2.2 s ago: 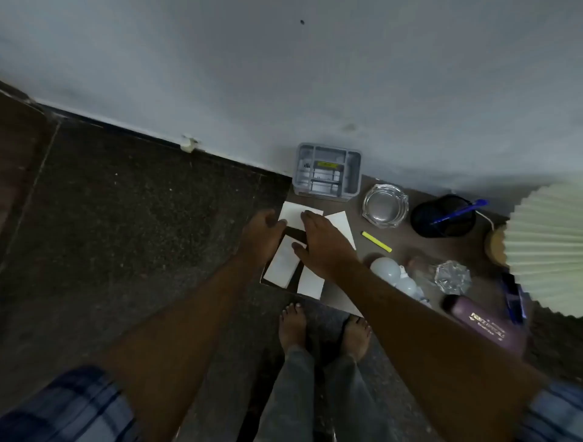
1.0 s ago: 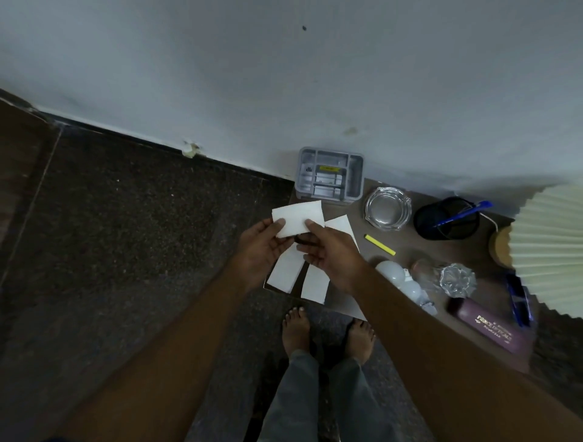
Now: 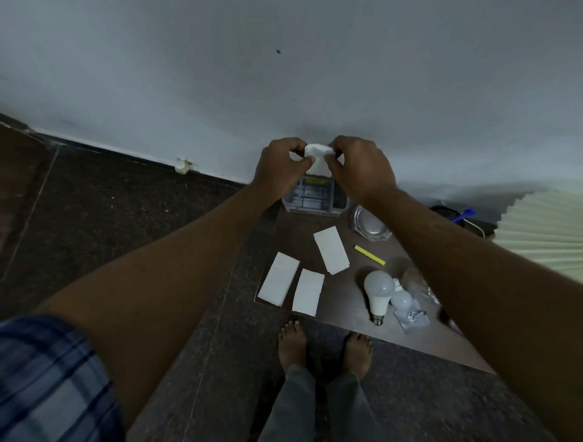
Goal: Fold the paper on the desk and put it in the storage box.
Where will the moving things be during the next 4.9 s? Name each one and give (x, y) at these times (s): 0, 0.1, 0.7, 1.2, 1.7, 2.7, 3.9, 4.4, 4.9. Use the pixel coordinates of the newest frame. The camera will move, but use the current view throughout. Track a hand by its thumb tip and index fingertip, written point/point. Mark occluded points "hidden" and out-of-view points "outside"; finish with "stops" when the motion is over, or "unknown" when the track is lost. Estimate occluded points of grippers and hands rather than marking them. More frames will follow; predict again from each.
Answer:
folded white paper: (279, 278) (279, 278) (279, 278) (279, 278) (279, 278) (275, 275) (284, 233) (294, 163) (294, 161)
left hand: (311, 157)/(307, 154) (311, 159)/(308, 154) (310, 167)/(310, 160) (306, 169)/(306, 158) (284, 191)/(284, 182) (266, 265)/(264, 263) (275, 230)/(277, 229) (282, 189)/(292, 174) (282, 178)/(292, 164)
right hand: (330, 152)/(331, 152) (329, 154)/(331, 154) (324, 164)/(328, 164) (324, 170)/(326, 162) (321, 188)/(324, 183) (277, 271)/(286, 251) (291, 233)/(297, 243) (292, 197)/(294, 176) (290, 197)/(299, 165)

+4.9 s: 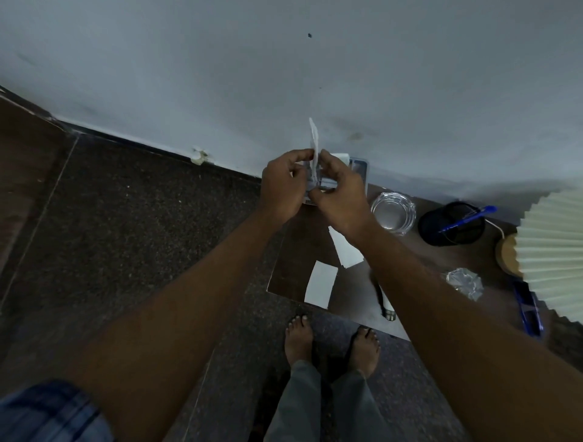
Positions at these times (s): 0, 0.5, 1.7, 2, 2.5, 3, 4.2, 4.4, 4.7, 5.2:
folded white paper: (315, 150) (309, 163) (313, 179) stops
folded white paper: (321, 284) (321, 284) (317, 285) (315, 281) (286, 260) (284, 258) (343, 165) (339, 163) (334, 167) (335, 177)
left hand: (302, 167)/(313, 153) (298, 181)/(305, 165) (291, 264)/(292, 256) (281, 265)/(277, 255) (277, 258)/(276, 253) (282, 253)/(281, 253) (328, 174)/(326, 164) (325, 171)/(324, 163) (325, 172)/(322, 164) (320, 169)/(324, 164)
right hand: (311, 185)/(320, 154) (302, 195)/(309, 167) (321, 270)/(322, 262) (320, 281)/(323, 263) (288, 261)/(290, 243) (283, 257)/(294, 242) (345, 167)/(350, 167) (340, 166)/(345, 165) (335, 171)/(339, 164) (341, 176)/(341, 165)

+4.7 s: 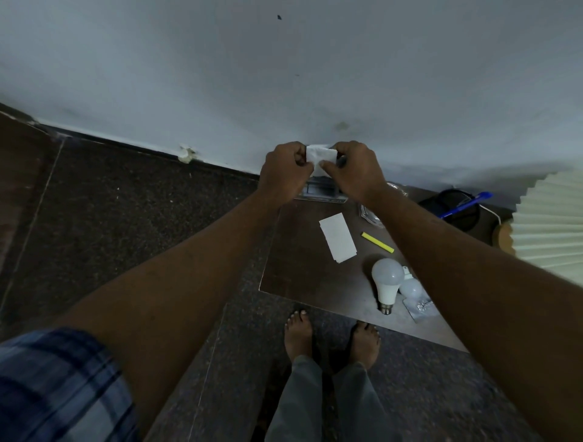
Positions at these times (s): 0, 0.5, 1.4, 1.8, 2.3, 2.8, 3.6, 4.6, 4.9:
folded white paper: (338, 237) (338, 237) (334, 230) (296, 232) (281, 241) (309, 230) (363, 163) (351, 171) (352, 170)
left hand: (311, 165)/(308, 157) (306, 163)/(310, 157) (275, 244)/(276, 238) (274, 240)/(272, 235) (273, 232)/(271, 229) (296, 220)/(294, 212) (341, 181)/(353, 162) (332, 178)/(343, 166) (334, 181)/(345, 166)
right hand: (323, 164)/(327, 156) (329, 168)/(328, 158) (330, 249)/(340, 230) (297, 251)/(303, 229) (290, 245)/(293, 228) (315, 233)/(318, 236) (366, 186)/(365, 159) (353, 182)/(361, 158) (357, 183)/(368, 158)

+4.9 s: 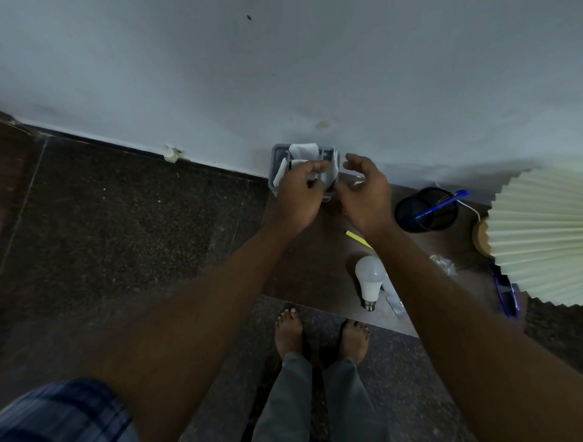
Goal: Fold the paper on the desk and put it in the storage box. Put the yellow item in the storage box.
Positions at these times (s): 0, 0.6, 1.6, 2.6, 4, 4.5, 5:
small yellow stick: (358, 239) (358, 239) (358, 239) (360, 239) (305, 184) (311, 186) (313, 186)
left hand: (315, 180)/(325, 165) (325, 236)/(330, 226) (338, 241)/(340, 230) (342, 240)/(342, 232) (288, 242)/(292, 237) (298, 236)/(302, 229) (317, 236)/(323, 233)
right hand: (337, 182)/(348, 157) (333, 233)/(335, 219) (379, 251)/(386, 239) (379, 248)/(375, 238) (310, 183)/(310, 181) (315, 184)/(317, 181) (326, 206)/(328, 206)

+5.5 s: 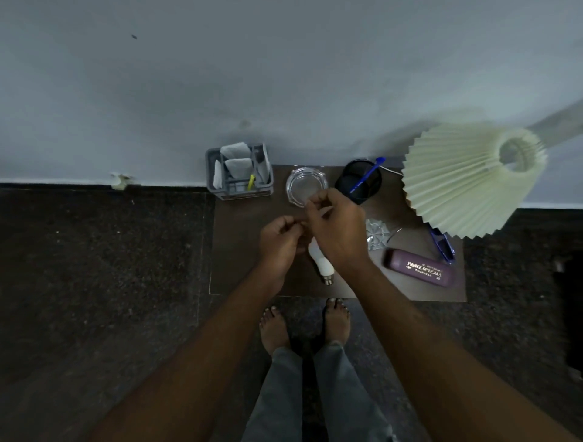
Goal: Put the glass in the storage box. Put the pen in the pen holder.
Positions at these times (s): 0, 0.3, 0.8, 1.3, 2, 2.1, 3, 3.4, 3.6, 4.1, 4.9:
clear drinking glass: (375, 234) (375, 234) (369, 237) (370, 240) (369, 245) (366, 242) (313, 180) (309, 176) (308, 176) (307, 177) (307, 181)
left hand: (302, 228)/(309, 225) (342, 229)/(346, 226) (361, 225)/(367, 225) (368, 226)/(376, 228) (366, 233)/(362, 228) (361, 231)/(357, 233) (310, 200)/(298, 172) (302, 197)/(296, 166) (302, 195)/(295, 166) (303, 196)/(297, 168) (361, 196)/(371, 179)
right hand: (309, 202)/(312, 206) (370, 215)/(372, 212) (384, 214)/(375, 225) (380, 209)/(366, 226) (378, 227)/(375, 227) (377, 235)/(380, 222) (303, 199)/(320, 166) (300, 194)/(314, 165) (300, 193)/(315, 162) (302, 196)/(323, 157) (367, 188)/(383, 173)

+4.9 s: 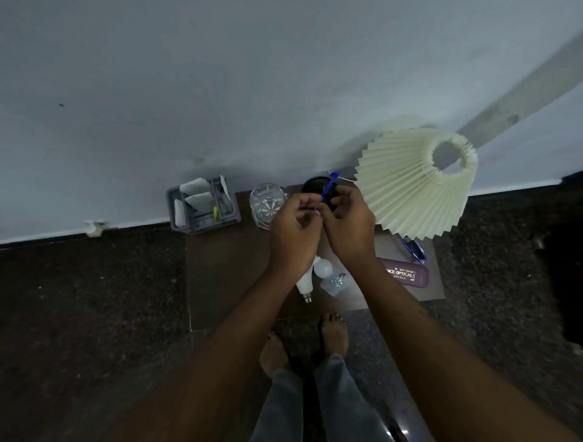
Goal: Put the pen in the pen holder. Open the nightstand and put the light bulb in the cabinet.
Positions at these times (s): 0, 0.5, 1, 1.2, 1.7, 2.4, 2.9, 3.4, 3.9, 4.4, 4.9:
brown cabinet door: hidden hidden hidden hidden hidden hidden (259, 327) (263, 332) (274, 367) (262, 409) (233, 408)
brown cabinet door: hidden hidden hidden hidden hidden hidden (379, 316) (377, 313) (380, 346) (395, 378) (416, 364)
left hand: (314, 215)/(320, 198) (310, 223)/(317, 212) (300, 241)/(306, 227) (297, 244)/(303, 232) (288, 274)/(291, 269) (287, 343)/(291, 346) (303, 335)/(306, 333) (298, 314)/(304, 322) (306, 341)/(302, 355) (274, 400)/(282, 418) (241, 440)/(242, 425)
right hand: (321, 206)/(335, 189) (323, 186)/(336, 183) (322, 188)/(334, 181) (328, 196)/(328, 196) (320, 254)/(322, 257) (332, 326)/(331, 328) (344, 329)/(342, 333) (332, 315)/(326, 322) (340, 340)/(337, 356) (375, 386)/(374, 399) (400, 396)/(400, 386)

